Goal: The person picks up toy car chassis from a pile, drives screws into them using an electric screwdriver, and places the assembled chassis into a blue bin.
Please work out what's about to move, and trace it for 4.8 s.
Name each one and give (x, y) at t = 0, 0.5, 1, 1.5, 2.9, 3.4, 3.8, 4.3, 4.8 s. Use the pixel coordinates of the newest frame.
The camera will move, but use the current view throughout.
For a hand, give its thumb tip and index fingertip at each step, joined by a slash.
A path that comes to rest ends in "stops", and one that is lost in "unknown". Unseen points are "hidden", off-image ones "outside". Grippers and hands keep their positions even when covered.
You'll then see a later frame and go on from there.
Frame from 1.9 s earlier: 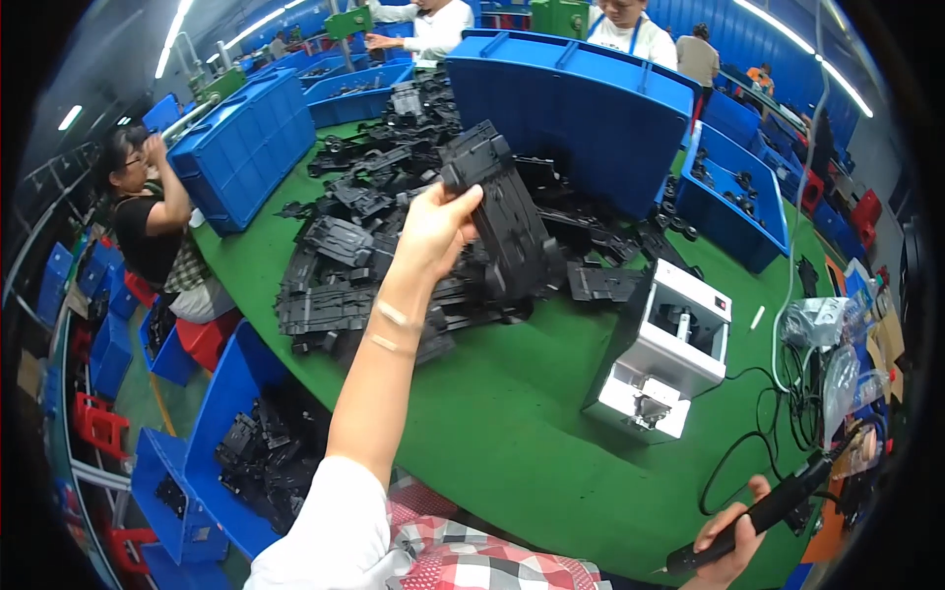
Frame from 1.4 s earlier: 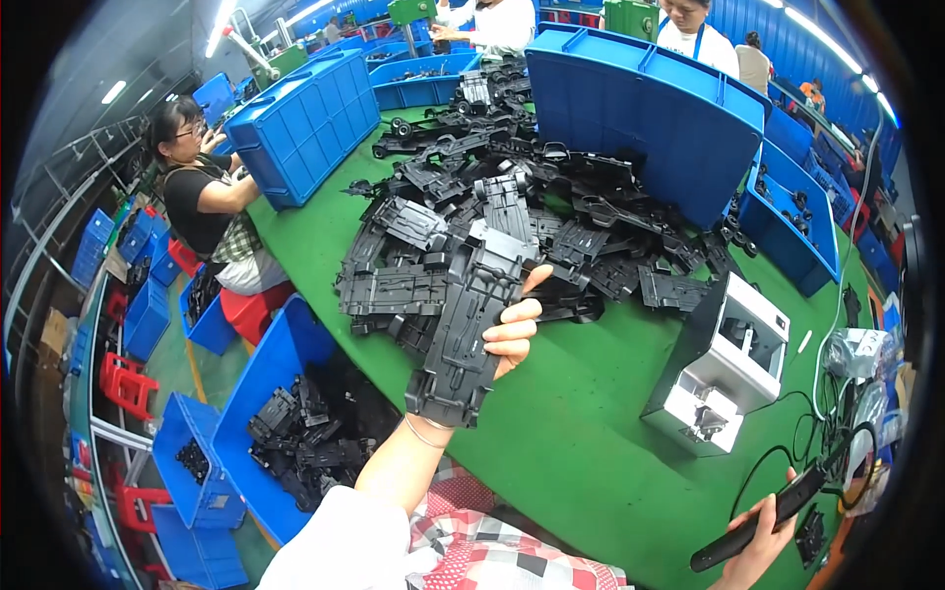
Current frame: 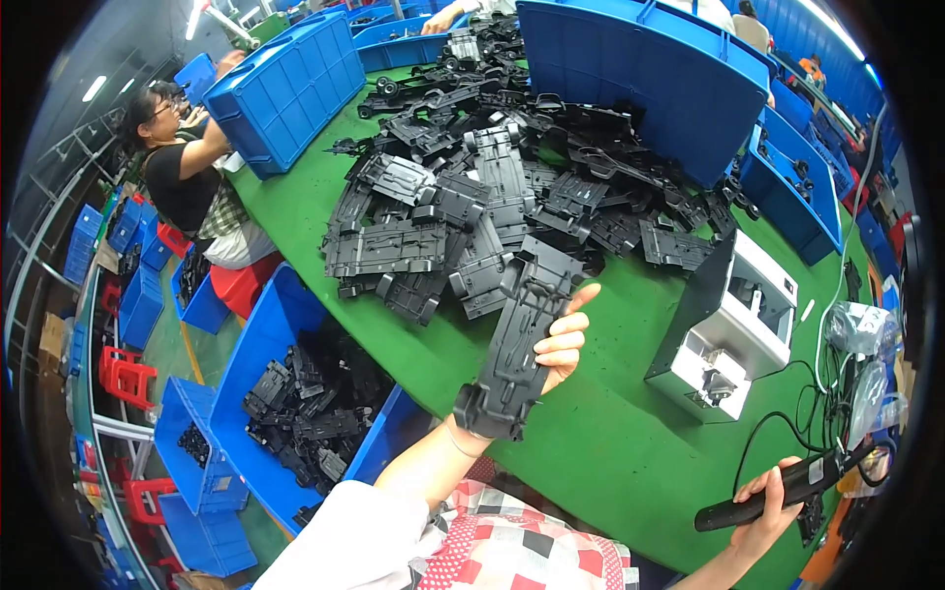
black electric screwdriver: (775, 494) (815, 432) (786, 429) (783, 450) (757, 459) (807, 437) (770, 437) (738, 465) (797, 411)
black toy car chassis: (520, 339) (599, 446) (604, 450) (600, 456) (607, 461) (605, 477) (601, 474) (598, 486) (595, 397)
left hand: (535, 295)/(597, 291) (634, 409)/(640, 404) (638, 420)/(639, 418) (634, 424)/(634, 418) (638, 433)/(637, 429) (641, 450)/(641, 449) (638, 445)/(639, 443) (635, 462)/(636, 460) (603, 464)/(616, 440)
right hand: (778, 471)/(785, 460) (817, 400)/(843, 384) (785, 409)/(808, 384) (792, 431)/(820, 415) (743, 434)/(772, 424) (815, 407)/(838, 393) (775, 418)/(799, 395) (701, 464)/(735, 441) (790, 383)/(812, 366)

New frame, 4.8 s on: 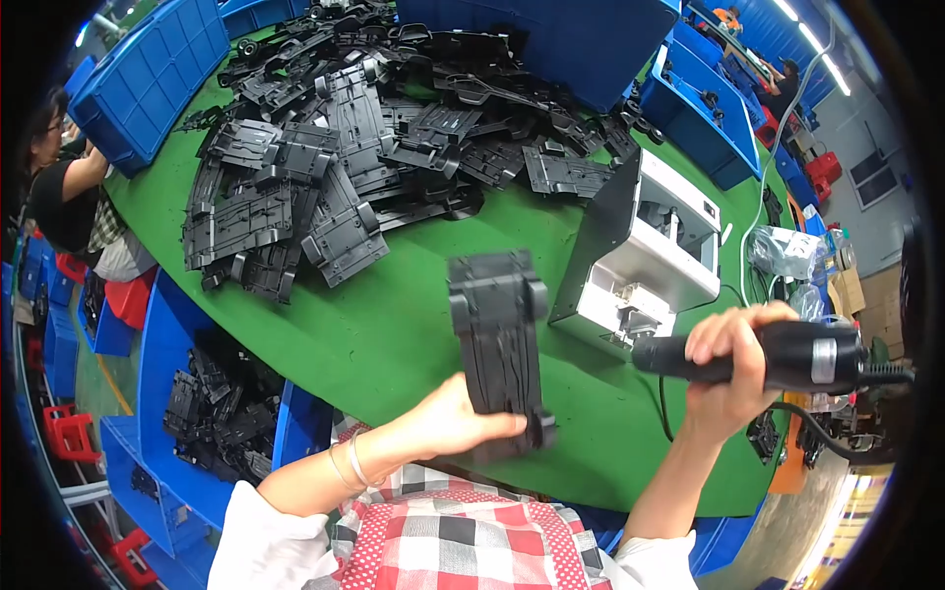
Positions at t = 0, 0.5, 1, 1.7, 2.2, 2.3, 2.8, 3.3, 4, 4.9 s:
black electric screwdriver: (753, 355) (692, 427) (768, 386) (681, 446) (662, 468) (730, 476) (759, 512) (779, 434) (749, 352) (722, 403)
black toy car chassis: (502, 351) (497, 333) (497, 333) (498, 323) (663, 424) (706, 460) hidden hidden hidden hidden
black toy car chassis: (357, 125) (357, 125) (357, 125) (357, 125) (357, 125) (357, 125) (322, 91) (364, 170) (508, 399) (520, 414)
left hand: (526, 426)/(536, 395) (537, 394)/(540, 378) (536, 391)/(541, 379) (547, 385)/(546, 373) (585, 510)/(590, 465) (552, 430)/(540, 364) (339, 40)/(289, 11) (281, 93)/(444, 76) (539, 352)/(544, 338) (553, 361)/(548, 351)
right hand: (741, 325)/(766, 304) (662, 417)/(701, 389) (759, 346)/(789, 329) (645, 434)/(685, 409) (646, 452)/(656, 423) (690, 469)/(701, 447) (790, 468)/(788, 466) (811, 418)/(813, 389) (734, 317)/(761, 301) (711, 378)/(748, 357)

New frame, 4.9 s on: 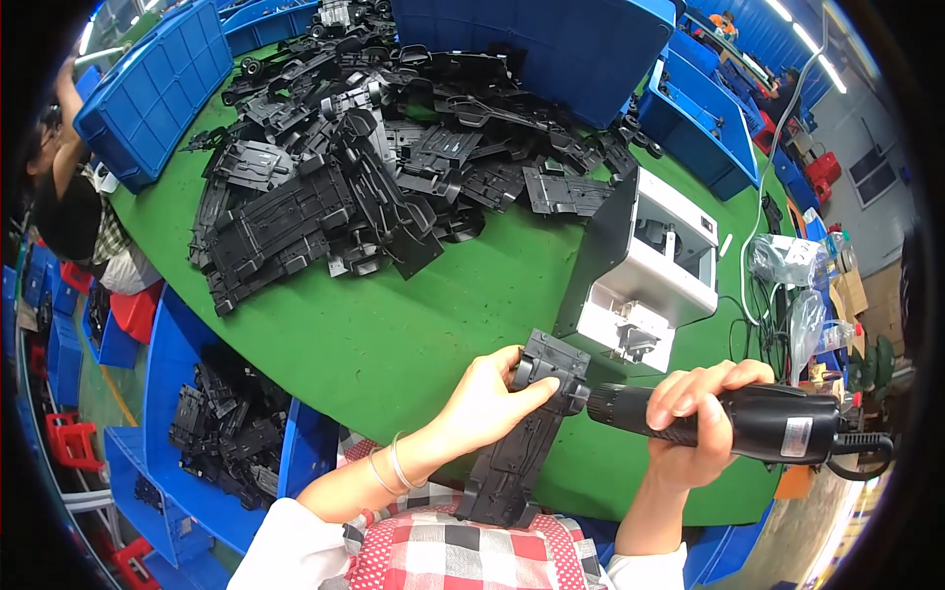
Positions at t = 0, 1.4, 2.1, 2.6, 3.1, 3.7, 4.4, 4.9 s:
black electric screwdriver: (716, 417) (707, 403) (761, 384) (693, 438) (675, 457) (720, 404) (687, 439) (788, 468)
black toy car chassis: (523, 431) (525, 446) (533, 456) (498, 362) (505, 361) (497, 346) (536, 371) (726, 482)
left hand: (553, 380)/(548, 369) (559, 412)/(561, 405) (512, 514)/(538, 491) (524, 410)/(533, 372) (533, 420)/(541, 384) (529, 402)/(535, 395) (548, 434)/(548, 424) (364, 249)/(338, 186)
right hand: (704, 395)/(742, 372) (690, 382)/(721, 355) (758, 346)/(787, 331) (690, 432)/(724, 390) (642, 478)/(683, 434) (720, 385)/(744, 352) (667, 454)/(678, 407) (739, 498)/(752, 482)

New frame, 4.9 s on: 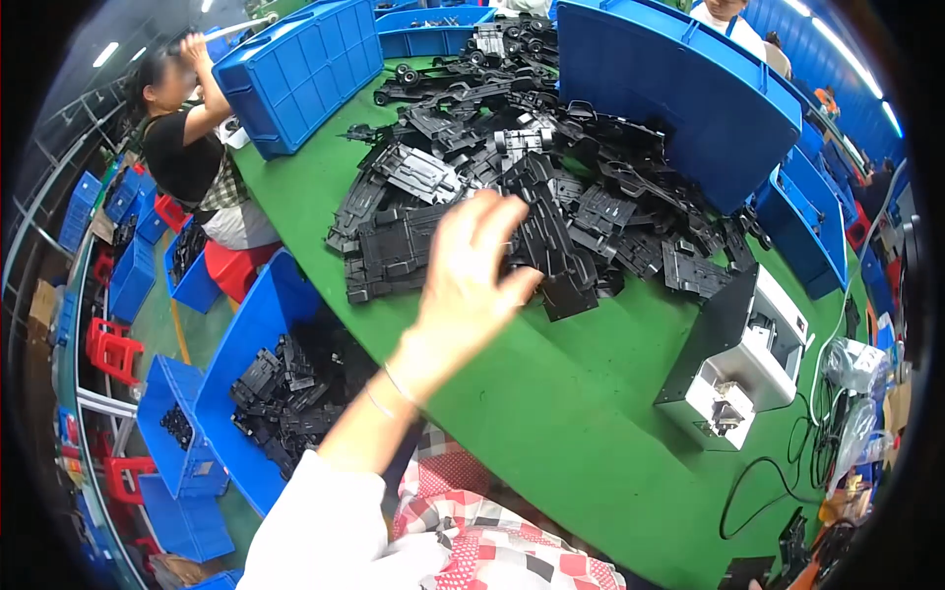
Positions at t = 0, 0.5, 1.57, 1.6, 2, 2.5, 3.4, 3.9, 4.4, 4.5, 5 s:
black electric screwdriver: (805, 568) hidden (812, 447) (815, 441) (782, 475) (798, 492) (765, 480) (814, 495) (787, 490) (772, 508) (733, 523)
black toy car chassis: (406, 243) (438, 236) (589, 478) (590, 479) (594, 485) (590, 501) (589, 503) (594, 507) (595, 458) (591, 435) (602, 427)
left hand: (533, 285)/(526, 222) (376, 149)/(487, 148) (644, 445)/(649, 435) (645, 445)/(649, 435) (651, 453)/(650, 442) (647, 475)/(652, 464) (647, 473)/(653, 468) (605, 529)/(614, 523) (584, 506)/(603, 490) (590, 486)/(607, 470) (609, 474)/(618, 462)

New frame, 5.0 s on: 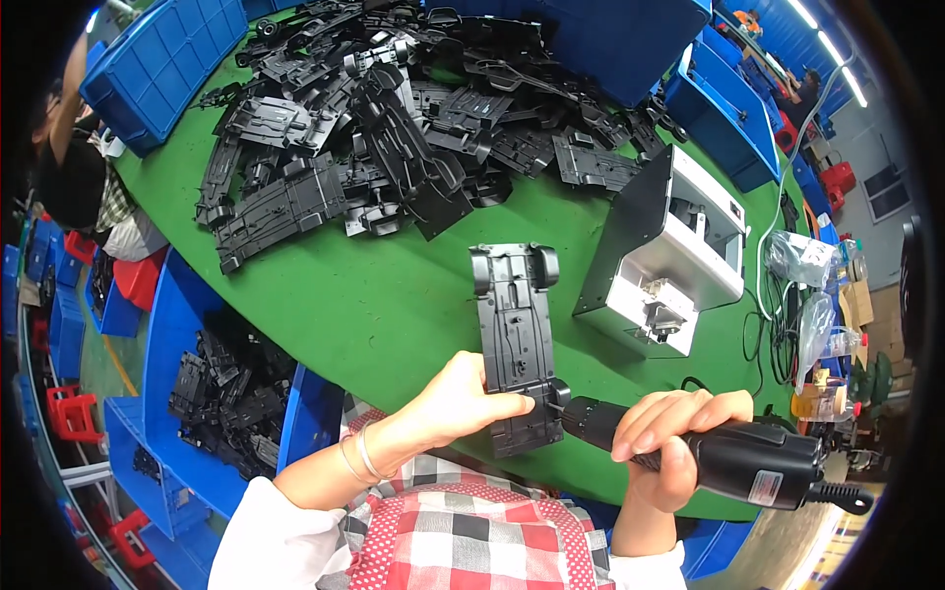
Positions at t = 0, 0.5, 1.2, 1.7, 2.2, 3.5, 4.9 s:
black electric screwdriver: (694, 447) (770, 362) (692, 440) (681, 460) (769, 513) (759, 377) (738, 384)
black toy car chassis: (518, 348) (528, 345) (530, 330) (677, 428) hidden hidden hidden
black toy car chassis: (412, 155) (412, 155) (412, 155) (412, 155) (393, 114) (522, 413) (525, 433)
left hand: (532, 402)/(541, 385) (542, 389)/(551, 385) (557, 374)/(564, 379) (613, 470)/(586, 459) (395, 114)/(345, 79) (565, 368)/(573, 357) (571, 392)/(580, 383)
right hand: (668, 442)/(705, 413) (774, 333)/(800, 322) (661, 428)/(696, 403) (677, 444)/(695, 407) (779, 489)/(784, 480) (763, 354)/(787, 324) (733, 361)/(761, 334)

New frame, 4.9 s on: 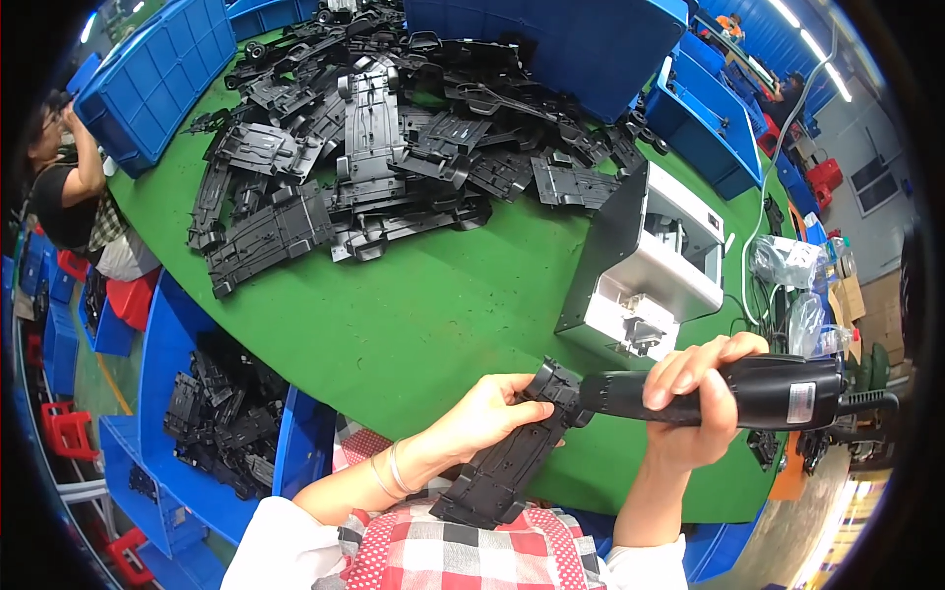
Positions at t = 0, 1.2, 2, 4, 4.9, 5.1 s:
black electric screwdriver: (712, 392) (709, 422) (762, 391) hidden (753, 324) (741, 377)
black toy car chassis: (512, 447) (499, 354) (516, 354) hidden hidden hidden
black toy car chassis: (270, 239) (270, 239) (270, 239) (313, 260) (515, 406) (518, 404)
left hand: (553, 406)/(563, 397) (516, 403)/(523, 384) (524, 394)/(538, 392) (228, 201)/(322, 171) (551, 361)/(549, 360) (556, 363)/(554, 361)
right hand: (706, 370)/(734, 342) (713, 405)/(739, 373) (765, 355)/(787, 343) unknown

